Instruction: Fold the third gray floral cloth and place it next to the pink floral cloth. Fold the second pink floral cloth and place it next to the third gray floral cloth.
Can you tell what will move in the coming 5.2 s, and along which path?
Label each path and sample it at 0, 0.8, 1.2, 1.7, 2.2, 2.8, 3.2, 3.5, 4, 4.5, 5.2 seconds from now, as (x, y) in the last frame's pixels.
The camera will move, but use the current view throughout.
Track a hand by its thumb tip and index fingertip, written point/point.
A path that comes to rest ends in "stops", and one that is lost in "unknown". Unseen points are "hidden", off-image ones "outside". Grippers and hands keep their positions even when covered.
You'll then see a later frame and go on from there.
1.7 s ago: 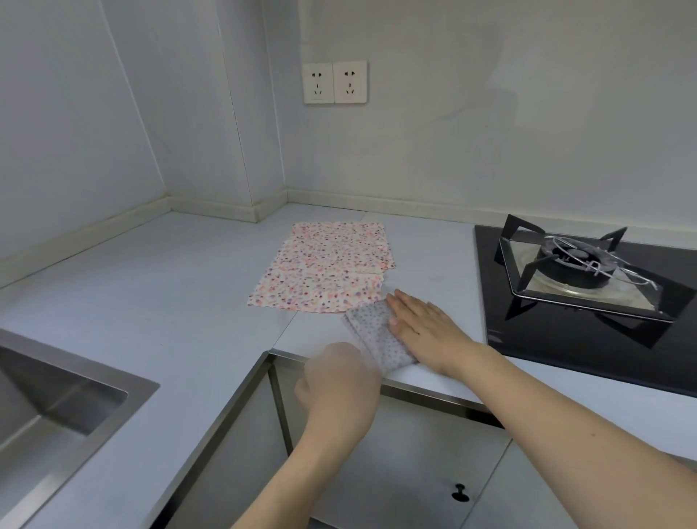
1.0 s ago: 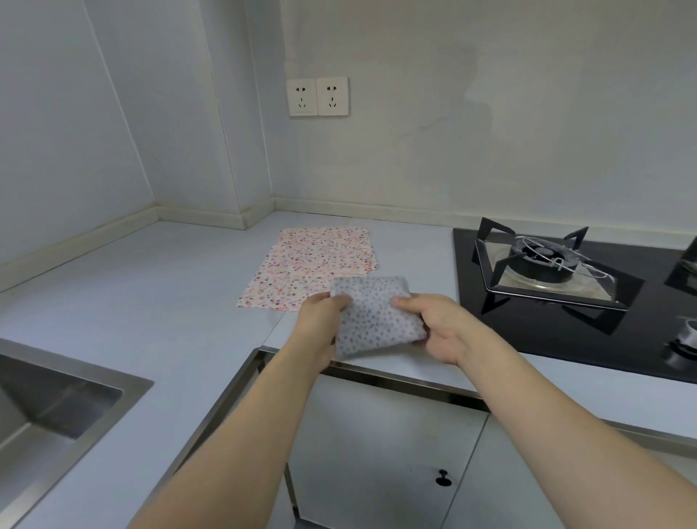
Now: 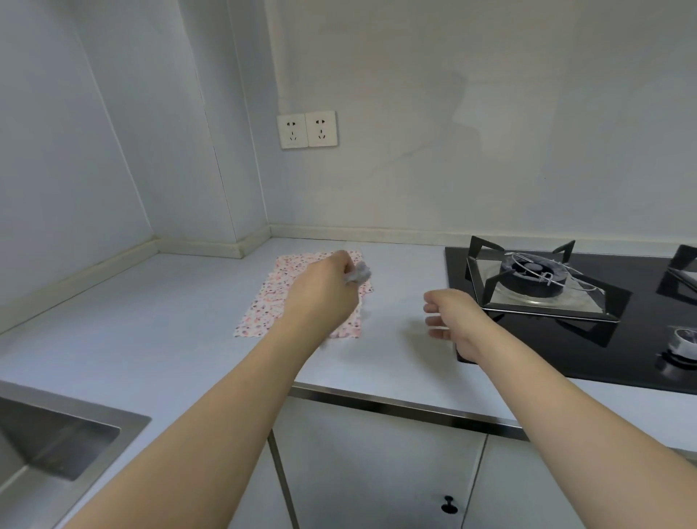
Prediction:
gray floral cloth: (357, 275) (374, 338) (380, 285) (450, 193) outside outside outside outside outside outside outside
left hand: (352, 273)/(352, 279) (356, 342)/(343, 343) (370, 253)/(361, 269) (418, 155)/(410, 156) (665, 128)/(669, 161) outside outside outside outside outside outside
right hand: (427, 296)/(423, 298) (398, 321)/(402, 305) (396, 264)/(392, 262) (491, 158)/(491, 156) outside outside outside outside outside outside outside

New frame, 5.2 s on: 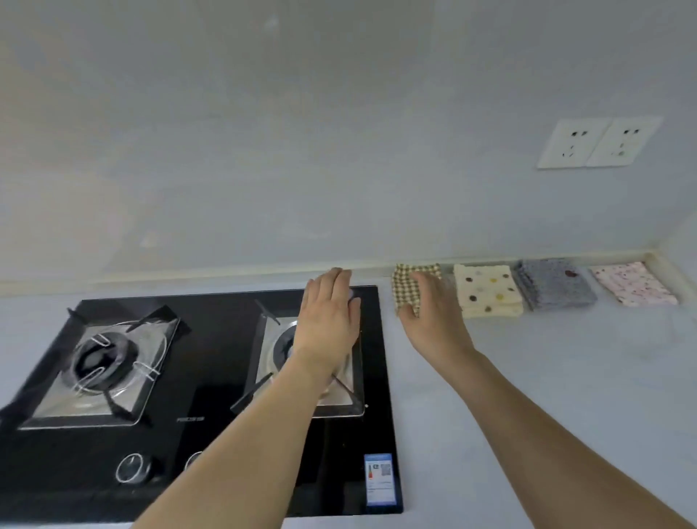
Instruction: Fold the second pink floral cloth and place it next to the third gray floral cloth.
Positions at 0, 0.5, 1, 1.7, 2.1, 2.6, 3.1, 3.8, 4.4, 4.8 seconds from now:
left hand: (353, 298)/(346, 277) (172, 322)/(169, 296) outside outside outside outside outside outside outside outside
right hand: (406, 304)/(410, 272) (231, 314)/(240, 279) outside outside outside outside outside outside outside outside

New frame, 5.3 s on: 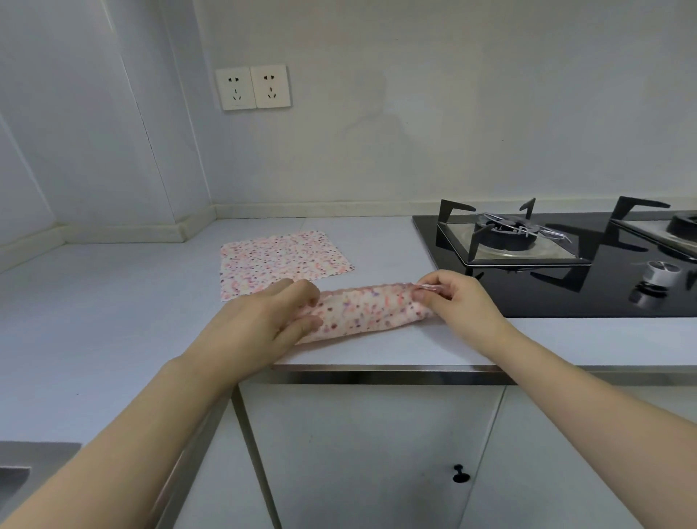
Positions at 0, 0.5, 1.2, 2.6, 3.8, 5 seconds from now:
pink floral cloth: (362, 311) (357, 298) (342, 316) (320, 316) (352, 304) (366, 306)
left hand: (319, 316)/(316, 300) (286, 269)/(286, 283) (271, 286)/(277, 271) (249, 322)/(281, 317) (338, 269)/(323, 279) (361, 301)/(367, 310)
right hand: (413, 294)/(413, 296) (437, 262)/(431, 270) (393, 253)/(399, 241) (321, 318)/(325, 288) (394, 278)/(388, 284) (398, 280)/(394, 278)

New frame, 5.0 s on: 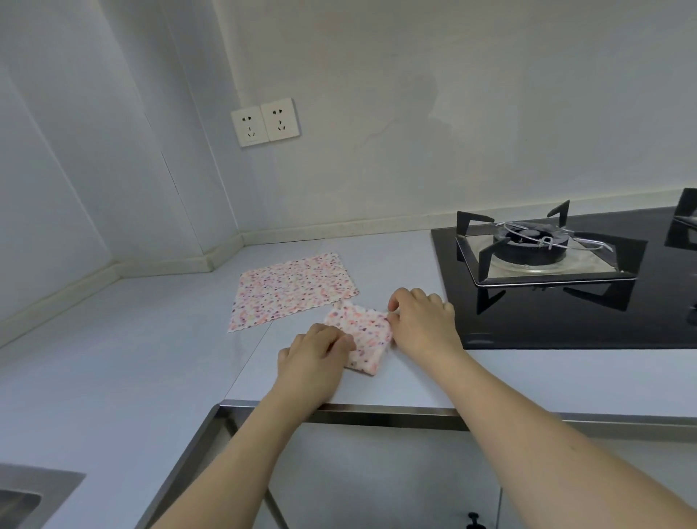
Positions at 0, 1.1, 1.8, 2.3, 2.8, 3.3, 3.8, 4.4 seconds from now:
pink floral cloth: (360, 336) (366, 322) (379, 310) (381, 313) (382, 320) (550, 163) outside outside
left hand: (348, 334)/(356, 342) (355, 294)/(342, 311) (345, 266)/(344, 287) (353, 274)/(350, 293) (351, 278)/(351, 296) (499, 108)/(499, 128) outside outside
right hand: (394, 307)/(392, 304) (400, 290)/(389, 281) (418, 268)/(413, 294) (413, 272)/(408, 286) (410, 277)/(409, 295) (597, 105)/(589, 134) outside outside

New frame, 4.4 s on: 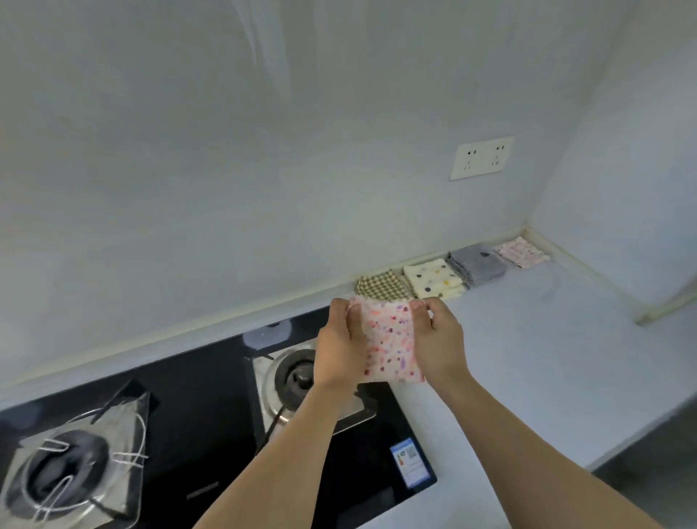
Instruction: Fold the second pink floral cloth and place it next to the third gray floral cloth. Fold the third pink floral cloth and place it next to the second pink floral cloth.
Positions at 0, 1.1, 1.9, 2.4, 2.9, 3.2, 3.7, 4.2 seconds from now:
pink floral cloth: (389, 340) (530, 246) (524, 249) (524, 249) (524, 249) (524, 249) hidden hidden
left hand: (353, 304)/(357, 313) (506, 236)/(510, 240) (517, 239)/(510, 234) (499, 251)/(490, 238) (369, 298)/(359, 278) (285, 325)/(275, 303) (12, 451)/(15, 419) outside
right hand: (417, 299)/(412, 314) (562, 242)/(559, 230) (549, 251)/(549, 241) (538, 257)/(536, 239) (425, 304)/(419, 281) (346, 321)/(341, 295) (112, 418)/(114, 384) outside

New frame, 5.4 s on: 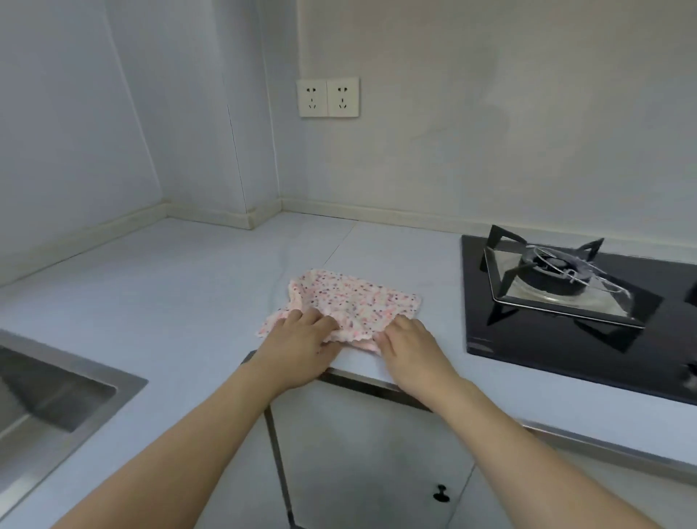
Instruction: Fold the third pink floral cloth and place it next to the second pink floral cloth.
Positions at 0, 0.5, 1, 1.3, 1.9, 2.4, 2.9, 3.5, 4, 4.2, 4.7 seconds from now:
pink floral cloth: (346, 310) (405, 371) (353, 347) (362, 313) (362, 304) (370, 304) (375, 290) (377, 290) (371, 287) (372, 290) (367, 292)
left hand: (337, 341)/(336, 330) (322, 282)/(328, 285) (316, 270)/(322, 274) (331, 246)/(333, 248) (329, 239)/(332, 242) (326, 235)/(330, 237) (328, 253)/(333, 254) (325, 293)/(323, 293) (327, 275)/(326, 280) (314, 264)/(322, 265) (306, 268)/(320, 270)
right hand: (377, 330)/(382, 345) (460, 240)/(430, 258) (401, 279)/(396, 290) (402, 256)/(396, 254) (401, 243)/(393, 244) (408, 245)/(395, 242) (414, 258)/(399, 256) (427, 285)/(416, 292) (377, 311)/(384, 288) (392, 286)/(397, 289) (405, 284)/(388, 285)

